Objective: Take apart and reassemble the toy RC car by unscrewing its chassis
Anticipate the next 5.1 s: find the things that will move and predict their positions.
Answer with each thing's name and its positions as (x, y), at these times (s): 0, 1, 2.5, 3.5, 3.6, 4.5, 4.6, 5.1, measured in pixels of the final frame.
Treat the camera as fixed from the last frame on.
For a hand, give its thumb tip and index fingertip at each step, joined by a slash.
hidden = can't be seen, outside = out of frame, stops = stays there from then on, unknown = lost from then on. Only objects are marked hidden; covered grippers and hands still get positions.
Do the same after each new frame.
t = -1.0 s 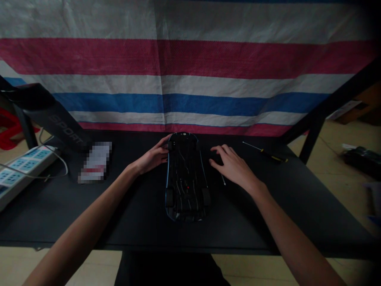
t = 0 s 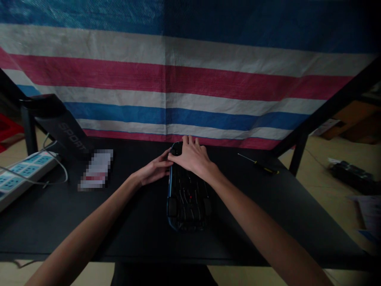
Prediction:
black toy car chassis: (188, 188) (187, 187) (218, 184) stops
blue toy car body shell: (170, 187) (172, 187) (183, 184) stops
left hand: (172, 164)/(176, 147) (177, 171)/(178, 147) (175, 167)/(177, 146) stops
right hand: (168, 153)/(181, 139) (173, 172)/(181, 151) (226, 171)/(224, 165) stops

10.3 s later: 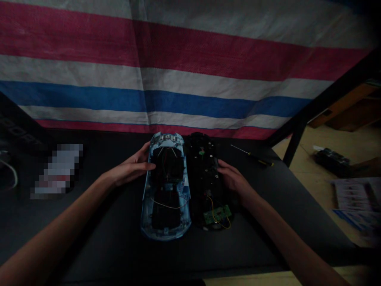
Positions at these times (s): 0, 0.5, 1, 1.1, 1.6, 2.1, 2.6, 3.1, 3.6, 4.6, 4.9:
black toy car chassis: (207, 181) (207, 181) (207, 181) (207, 181) (208, 180) (207, 181) (208, 180) (208, 180) (207, 180) (209, 180) (218, 186)

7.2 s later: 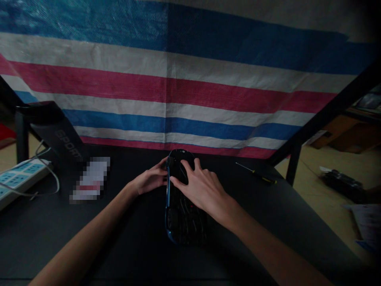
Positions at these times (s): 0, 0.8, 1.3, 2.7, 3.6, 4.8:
right hand: (173, 176)/(182, 163) (212, 200)/(210, 199) (212, 205)/(210, 205) (208, 196)/(204, 196) (199, 185)/(201, 186) (221, 174)/(220, 175)

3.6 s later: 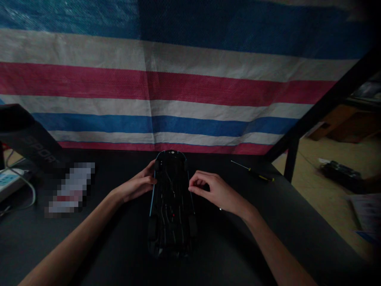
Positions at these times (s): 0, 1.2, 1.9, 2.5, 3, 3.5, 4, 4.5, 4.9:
right hand: (188, 190)/(190, 190) (213, 176)/(212, 176) (219, 187)/(217, 190) (222, 180)/(222, 184) (228, 178)/(229, 184) (208, 163)/(209, 166) (161, 175)/(165, 176) (151, 193)/(155, 193) (152, 193)/(155, 193)

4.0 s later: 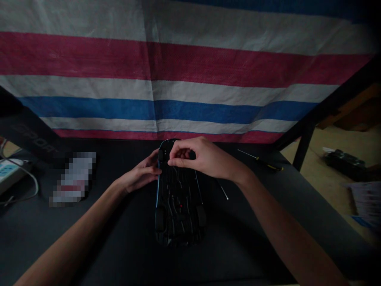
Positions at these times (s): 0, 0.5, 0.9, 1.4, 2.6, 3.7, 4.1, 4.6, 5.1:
thin black screwdriver: (222, 188) (222, 188) (222, 188) (222, 188) (211, 165) (209, 169) (200, 170) stops
right hand: (166, 164)/(170, 166) (155, 183)/(159, 183) (155, 183)/(159, 183) (160, 172)/(161, 174) (219, 162)/(221, 155) (215, 170)/(216, 162) (201, 163)/(198, 164) (199, 162)/(195, 161) (200, 167)/(194, 163)

